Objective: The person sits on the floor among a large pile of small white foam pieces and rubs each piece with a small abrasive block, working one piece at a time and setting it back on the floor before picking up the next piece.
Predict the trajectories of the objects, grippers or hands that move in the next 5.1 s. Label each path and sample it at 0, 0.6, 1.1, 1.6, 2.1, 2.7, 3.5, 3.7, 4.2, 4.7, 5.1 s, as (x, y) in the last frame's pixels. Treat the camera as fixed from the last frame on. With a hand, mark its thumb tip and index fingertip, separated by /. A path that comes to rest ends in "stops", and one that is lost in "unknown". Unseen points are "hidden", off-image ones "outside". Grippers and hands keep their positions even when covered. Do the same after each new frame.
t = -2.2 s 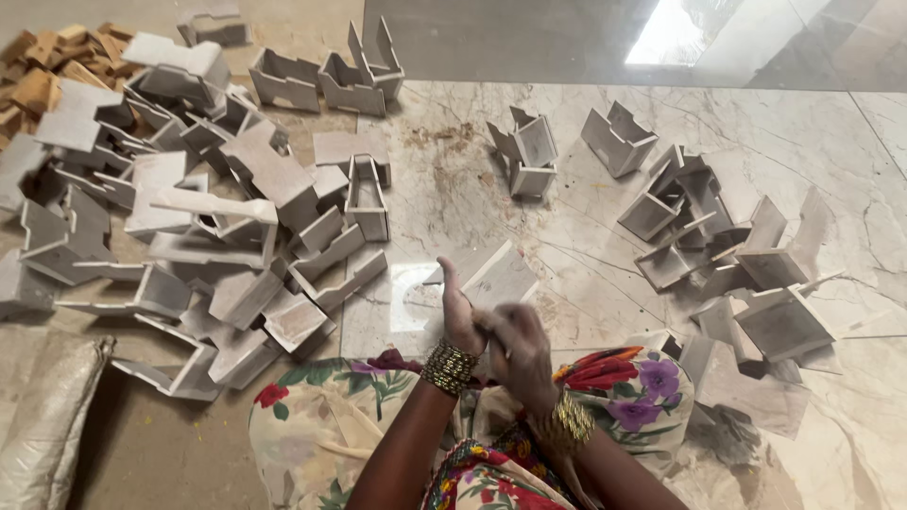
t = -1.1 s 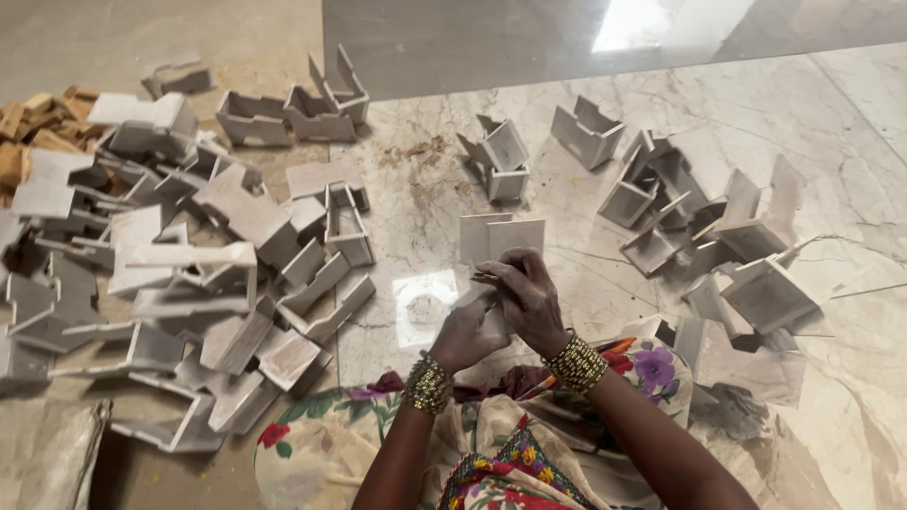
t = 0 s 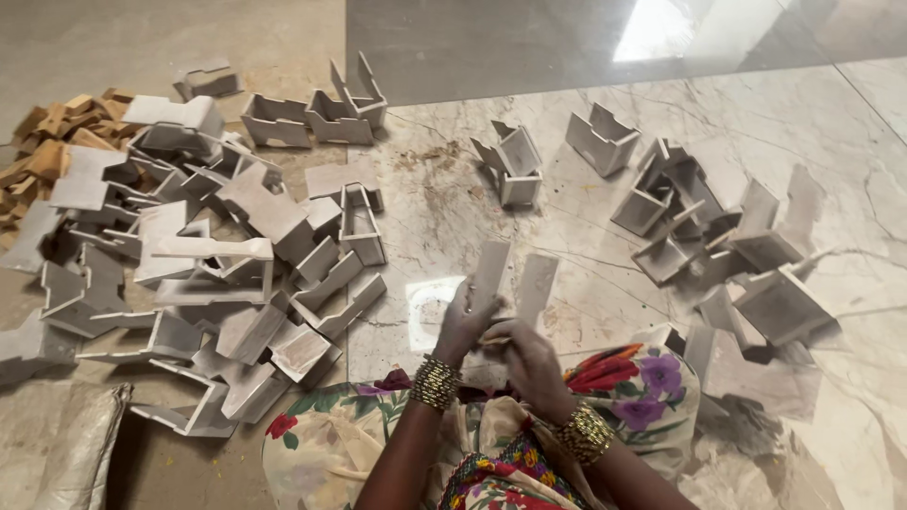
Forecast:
white U-shaped foam piece: (507, 305) (508, 283) (504, 276) (497, 270) (476, 284) (348, 196) (333, 191) (318, 192) stops
white U-shaped foam piece: (670, 248) (670, 248) (670, 248) (670, 248) (670, 248) (670, 248) (670, 248) (670, 248) (684, 238) (608, 261) (509, 291)
small brown abrasive block: (493, 337) (493, 317) (493, 302) (479, 305) (481, 320) (353, 203) (452, 221) (579, 217) (724, 236) (692, 218) (640, 211)
left hand: (507, 294)/(481, 270) (527, 317)/(484, 253) (505, 294)/(462, 242) (488, 274)/(461, 241) (449, 273)/(455, 272) (336, 186)/(309, 192) (387, 204)/(337, 181) (511, 222)/(486, 201) (681, 233)/(666, 201) (584, 251)/(572, 253) (466, 293)/(462, 285)
right hand: (501, 342)/(488, 335) (524, 285)/(526, 261) (497, 327)/(499, 318) (496, 323)/(480, 308) (502, 327)/(482, 319) (366, 209)/(350, 205) (461, 216)/(453, 216) (588, 213)/(580, 211) (741, 237)/(740, 227) (708, 220)/(705, 208) (646, 210)/(642, 204)

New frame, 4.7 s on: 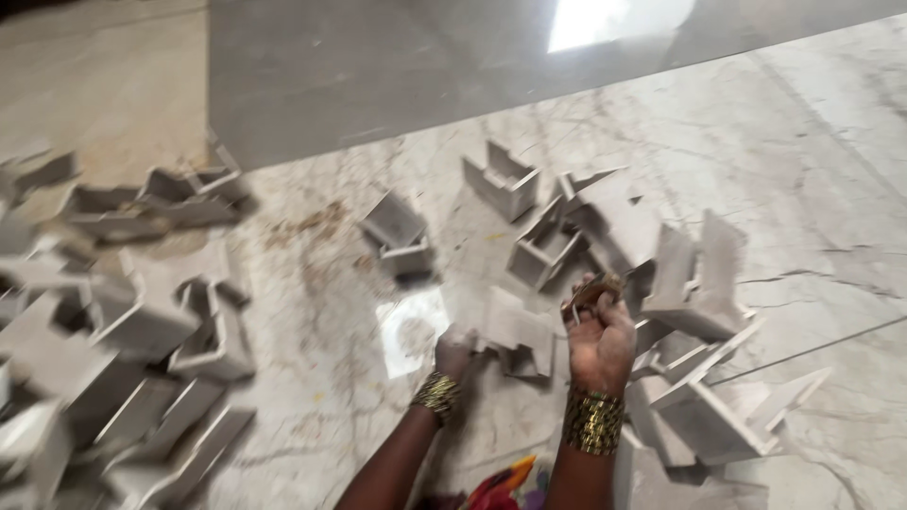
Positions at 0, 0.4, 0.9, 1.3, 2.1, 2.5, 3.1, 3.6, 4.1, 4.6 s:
white U-shaped foam piece: (517, 334) (404, 391) (409, 409) (359, 441) (318, 449) (320, 457) (338, 437) (350, 417) (341, 438) (369, 435)
small brown abrasive block: (591, 295) (529, 294) (437, 377) (385, 444) outside outside outside (341, 482) (341, 465) outside
left hand: (484, 331)/(474, 331) (344, 411)/(343, 396) (406, 413)/(370, 363) (351, 442)/(356, 428) (217, 460)/(314, 402) (206, 475)/(302, 418) (289, 441)/(334, 417) (300, 453)/(325, 415) (347, 475)/(341, 430) (373, 497)/(363, 473)
right hand: (608, 297)/(605, 279) (533, 294)/(531, 283) (428, 363)/(426, 359) (392, 431)/(385, 424) outside outside outside (350, 475)/(339, 473) (339, 472)/(324, 471) (343, 507)/(338, 502)

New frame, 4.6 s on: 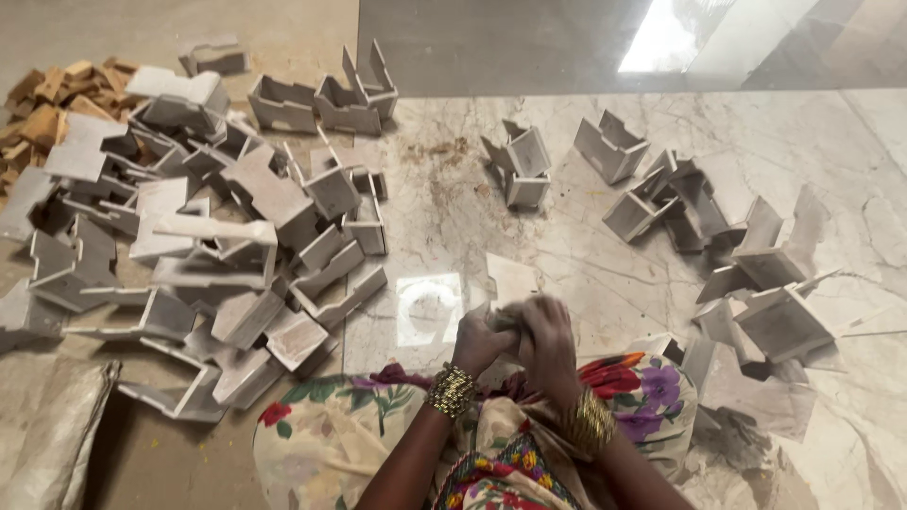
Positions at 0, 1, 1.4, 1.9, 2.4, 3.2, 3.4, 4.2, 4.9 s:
white U-shaped foam piece: (510, 295) (493, 285) (493, 274) (521, 294) (495, 289) (515, 297) (521, 291) (526, 288) (544, 293)
small brown abrasive block: (506, 319) (537, 251) (505, 325) (533, 243) (539, 306) hidden hidden (471, 299) (497, 324)
left hand: (520, 329)/(504, 319) (505, 320)/(500, 317) (502, 317)/(496, 307) (514, 337)/(496, 324) (472, 298)/(472, 305) (507, 281)/(471, 265) (493, 289)/(463, 267) (436, 273)/(489, 259) (489, 294)/(487, 250)
right hand: (516, 317)/(512, 313) (545, 262)/(529, 248) (517, 322)/(504, 317) (547, 234)/(529, 238) (546, 310)/(534, 304) (520, 300)/(517, 303) (499, 313)/(499, 316) (470, 329)/(461, 314) (515, 337)/(506, 330)

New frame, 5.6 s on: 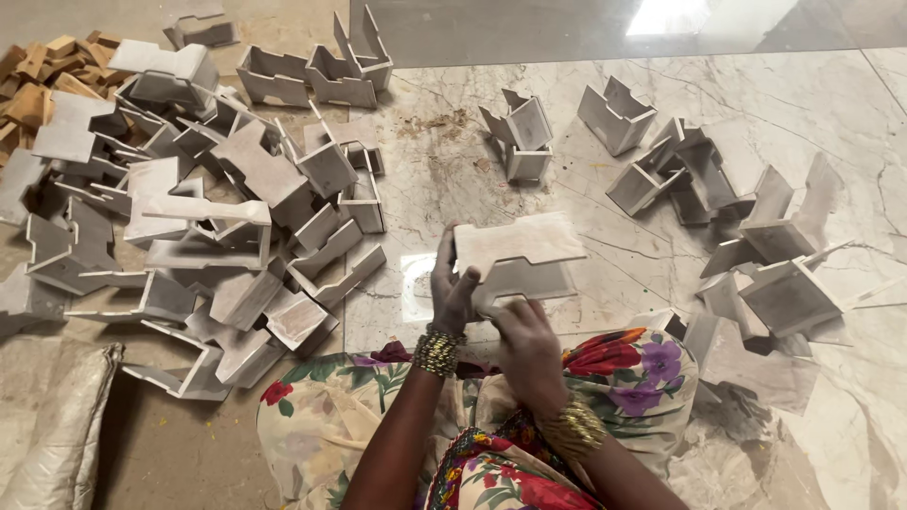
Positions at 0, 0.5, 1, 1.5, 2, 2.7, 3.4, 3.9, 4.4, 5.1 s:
white U-shaped foam piece: (516, 259) (545, 292) (518, 286) (515, 282) (490, 254) (506, 277) (498, 280) (503, 277) (434, 244) (241, 181)
small brown abrasive block: (497, 310) (564, 287) (577, 264) (476, 315) (501, 311) (587, 266) (560, 270) (549, 273) (487, 257) (282, 210)
left hand: (473, 271)/(453, 221) (525, 294)/(504, 247) (481, 262)/(495, 278) (455, 261)/(478, 268) (529, 308)/(498, 295) (516, 318)/(509, 279) (502, 319)/(528, 293) (508, 319)/(527, 299) (432, 266)/(450, 251) (233, 191)/(223, 162)
right hand: (501, 326)/(491, 311) (566, 288)/(557, 275) (588, 255)/(578, 252) (493, 314)/(480, 305) (517, 305)/(504, 299) (587, 262)/(585, 252) (562, 270)/(551, 258) (555, 277)/(547, 263) (496, 252)/(487, 248) (283, 207)/(274, 200)

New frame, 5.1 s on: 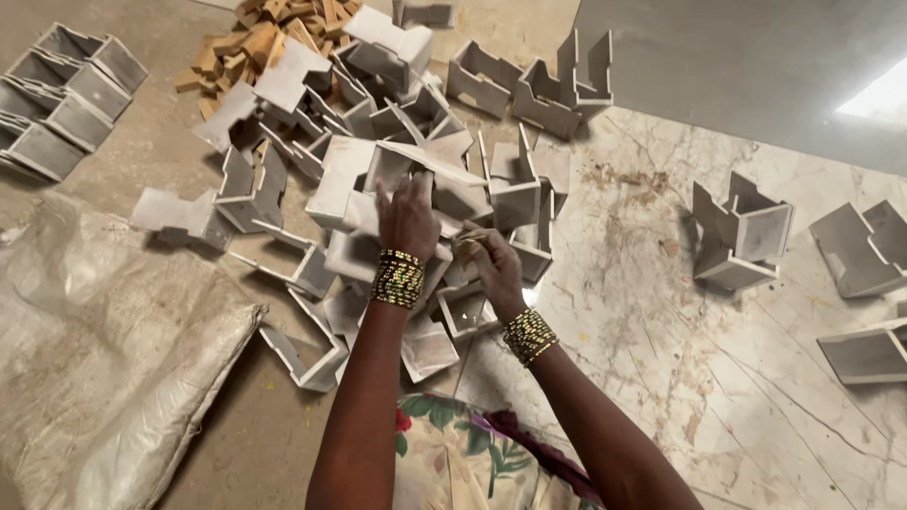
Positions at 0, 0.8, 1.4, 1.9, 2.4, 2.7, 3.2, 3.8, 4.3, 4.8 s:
white U-shaped foam piece: (422, 184) (400, 175) stops
white U-shaped foam piece: (864, 354) (864, 354) (823, 324) (688, 365) (683, 408) (694, 402) (657, 386) (681, 383) (709, 429) (688, 424)
small brown abrasive block: (466, 245) outside outside (851, 402) (730, 446) (703, 458) (668, 481) (711, 488) (721, 490) outside
left hand: (423, 204)/(425, 171) (794, 395)/(807, 352) (835, 365)/(826, 362) (700, 344)/(682, 345) (663, 372)/(686, 390) (658, 389)/(700, 402) (651, 401)/(654, 367) (692, 473)/(682, 445) outside/(705, 475) outside/(685, 497)
right hand: (469, 243)/(462, 231) outside outside (852, 393)/(850, 382) (721, 445)/(737, 434) (713, 462)/(718, 442) (673, 493)/(662, 479) (694, 490)/(717, 481) (717, 501)/(717, 483) outside/(724, 503)

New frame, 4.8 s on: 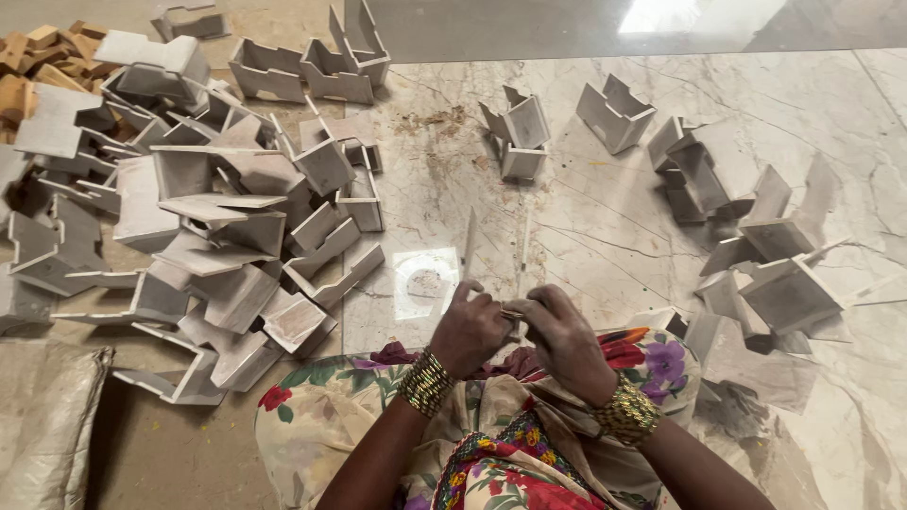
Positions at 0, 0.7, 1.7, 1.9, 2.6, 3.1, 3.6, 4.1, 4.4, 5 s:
white U-shaped foam piece: (496, 272) (525, 277) (525, 296) (534, 299) (569, 281) (590, 284) (563, 297) (555, 266) (467, 243) (489, 267)
small brown abrasive block: (510, 313) (589, 231) (522, 293) (521, 295) (521, 304) (516, 301) (511, 298) (507, 294) (564, 265) (519, 274)
left hand: (519, 328)/(502, 320) (535, 351)/(495, 339) (489, 271)/(457, 269) (505, 287)/(469, 279) (534, 296)/(494, 232) (560, 333)/(515, 235) (531, 335)/(502, 242) (504, 293)/(475, 223) (410, 266)/(438, 256) (434, 276)/(440, 268)
right hand: (529, 315)/(509, 302) (599, 238)/(590, 222) (516, 299)/(511, 283) (508, 302)/(503, 299) (524, 329)/(519, 326) (527, 334)/(531, 322) (588, 292)/(585, 281) (517, 319)/(507, 307) (569, 271)/(554, 249) (546, 280)/(527, 265)

